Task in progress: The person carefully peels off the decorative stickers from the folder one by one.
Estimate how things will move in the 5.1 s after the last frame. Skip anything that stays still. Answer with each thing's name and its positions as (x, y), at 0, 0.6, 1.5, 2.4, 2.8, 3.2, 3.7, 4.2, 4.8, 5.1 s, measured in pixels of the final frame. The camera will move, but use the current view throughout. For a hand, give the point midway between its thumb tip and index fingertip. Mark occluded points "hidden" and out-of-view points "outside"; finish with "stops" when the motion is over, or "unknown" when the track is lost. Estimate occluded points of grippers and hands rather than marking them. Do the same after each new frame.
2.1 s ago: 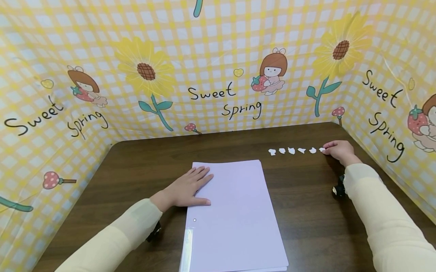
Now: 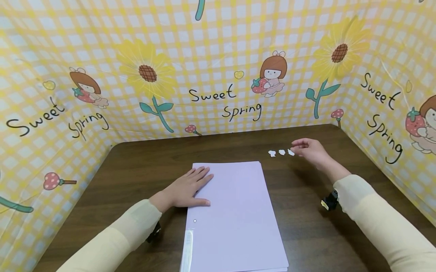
lilac plastic folder: (232, 215) (232, 215) (232, 215) (232, 215) (231, 214) (232, 213) (230, 211) (227, 207) (233, 200) (239, 197)
right hand: (283, 146) (254, 161) (230, 187) (221, 208) unknown

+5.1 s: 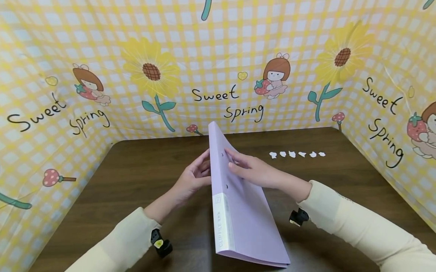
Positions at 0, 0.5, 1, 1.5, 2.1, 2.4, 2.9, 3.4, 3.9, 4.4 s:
lilac plastic folder: (241, 197) (249, 193) (256, 190) (253, 189) (235, 192) (230, 193) (227, 194) (226, 197) (226, 200) (226, 201)
left hand: (208, 162) (219, 155) (230, 147) (237, 150) (217, 164) (198, 165) (185, 171) (184, 173) (185, 178) (184, 180)
right hand: (218, 156) (222, 142) (227, 135) (239, 133) (251, 142) (253, 148) (253, 155) (251, 163) (250, 170) (249, 173)

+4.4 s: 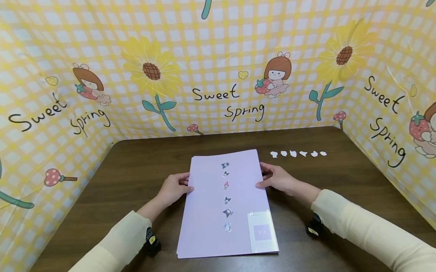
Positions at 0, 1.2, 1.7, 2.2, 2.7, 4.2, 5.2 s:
left hand: (185, 180) (186, 179) (193, 177) (204, 182) (206, 185) unknown
right hand: (250, 172) (251, 174) (246, 160) (229, 160) (221, 162) (218, 168) (218, 169)

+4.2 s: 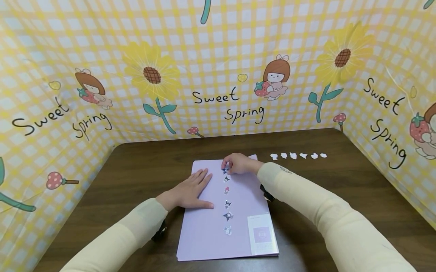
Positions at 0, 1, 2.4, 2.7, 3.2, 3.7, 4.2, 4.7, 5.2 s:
dark purple cartoon sticker: (225, 171) (225, 171) (226, 170) (226, 169) (229, 164) (244, 162) (261, 163) (277, 164) (276, 168)
right hand: (218, 170) (218, 171) (219, 170) (219, 169) (224, 164) (237, 161) (254, 161) (270, 164) (270, 167)

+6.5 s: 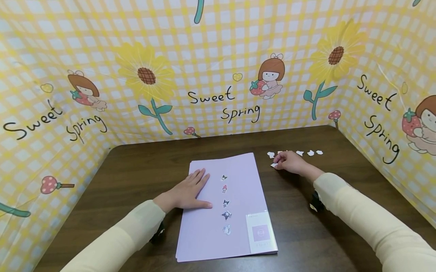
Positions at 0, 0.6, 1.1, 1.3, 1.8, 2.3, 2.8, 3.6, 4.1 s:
right hand: (267, 165) (268, 163) (253, 160) (244, 161) (226, 169) (218, 176) stops

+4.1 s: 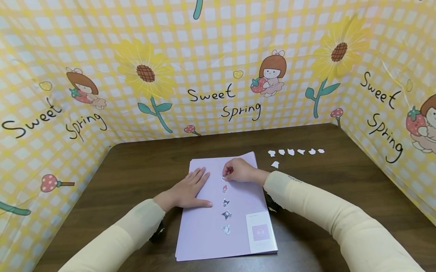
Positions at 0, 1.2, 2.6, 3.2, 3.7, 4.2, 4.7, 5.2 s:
small black-and-white cartoon sticker: (224, 178) (227, 171) (276, 158) (285, 160) (286, 162) stops
right hand: (218, 177) (220, 171) (267, 160) (278, 158) (279, 163) stops

